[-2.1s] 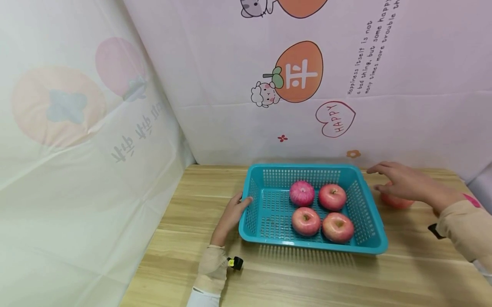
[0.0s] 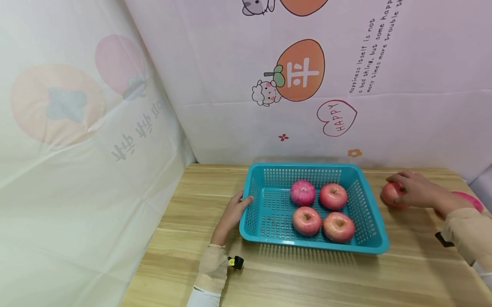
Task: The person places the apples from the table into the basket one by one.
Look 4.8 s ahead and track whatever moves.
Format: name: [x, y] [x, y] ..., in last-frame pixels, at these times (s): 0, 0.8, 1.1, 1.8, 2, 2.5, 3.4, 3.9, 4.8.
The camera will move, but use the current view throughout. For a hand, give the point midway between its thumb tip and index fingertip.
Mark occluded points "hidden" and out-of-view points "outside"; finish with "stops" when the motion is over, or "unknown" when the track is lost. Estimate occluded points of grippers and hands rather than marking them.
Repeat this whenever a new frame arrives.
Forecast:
red apple: [396, 195] [395, 195] [395, 194] [397, 195] [397, 193] [396, 191] [390, 185] [386, 183] [382, 177]
right hand: [395, 191] [394, 191] [394, 191] [395, 191] [396, 190] [395, 189] [388, 184] [384, 181] [380, 176]

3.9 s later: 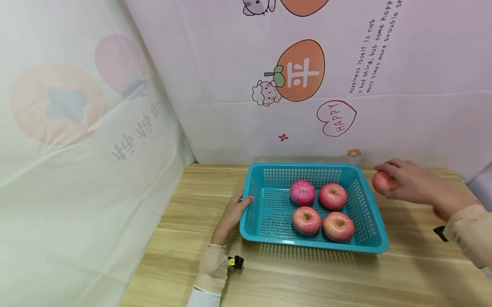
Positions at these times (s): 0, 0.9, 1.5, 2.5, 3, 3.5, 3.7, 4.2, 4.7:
red apple: [386, 182] [382, 176] [374, 174] [356, 174] [348, 174] [343, 175] [340, 176] [333, 177] [327, 178]
right hand: [384, 181] [379, 176] [371, 175] [353, 173] [346, 174] [341, 176] [338, 176] [332, 178] [325, 178]

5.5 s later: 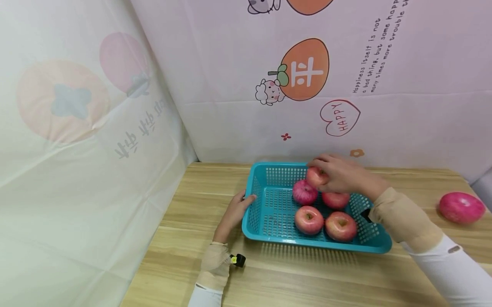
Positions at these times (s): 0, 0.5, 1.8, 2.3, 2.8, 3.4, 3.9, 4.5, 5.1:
red apple: [318, 177] [311, 177] [296, 178] [289, 180] [283, 184] [279, 185] [278, 187] [277, 189] [276, 192]
right hand: [316, 177] [310, 176] [294, 178] [287, 180] [281, 184] [276, 184] [276, 187] [275, 188] [274, 190]

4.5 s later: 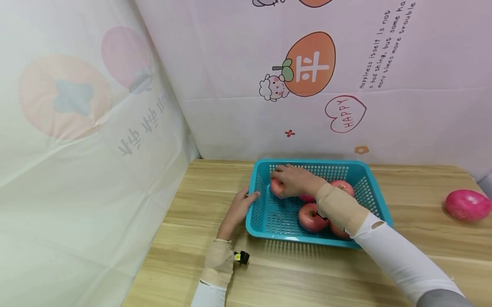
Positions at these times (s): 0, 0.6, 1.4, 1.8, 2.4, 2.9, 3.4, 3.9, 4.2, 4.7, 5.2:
right hand: [278, 186] [278, 188] [278, 188] [279, 188] [285, 185] [294, 180] [307, 174] [324, 172] [332, 171] [349, 168] [365, 166]

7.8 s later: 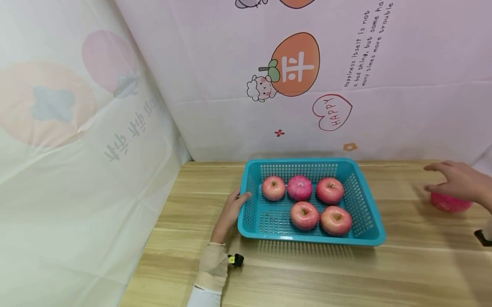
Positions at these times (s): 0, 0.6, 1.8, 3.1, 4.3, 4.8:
magenta oval fruit: [451, 198] [451, 198] [449, 197] [447, 196] [442, 191] [439, 188]
right hand: [430, 179] [439, 185] [448, 193] [447, 193] [438, 188] [435, 185]

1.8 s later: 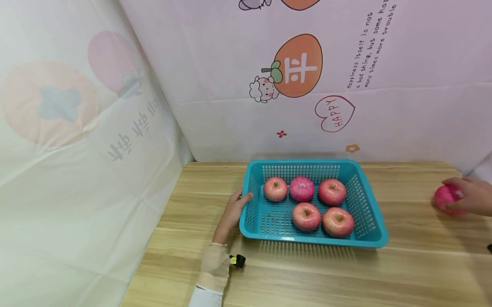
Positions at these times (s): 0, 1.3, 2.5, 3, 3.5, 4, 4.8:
magenta oval fruit: [452, 199] [450, 198] [446, 193] [443, 190] [442, 187] [437, 183] [427, 180]
right hand: [452, 195] [450, 195] [442, 190] [438, 186] [438, 185] [431, 183] [422, 181]

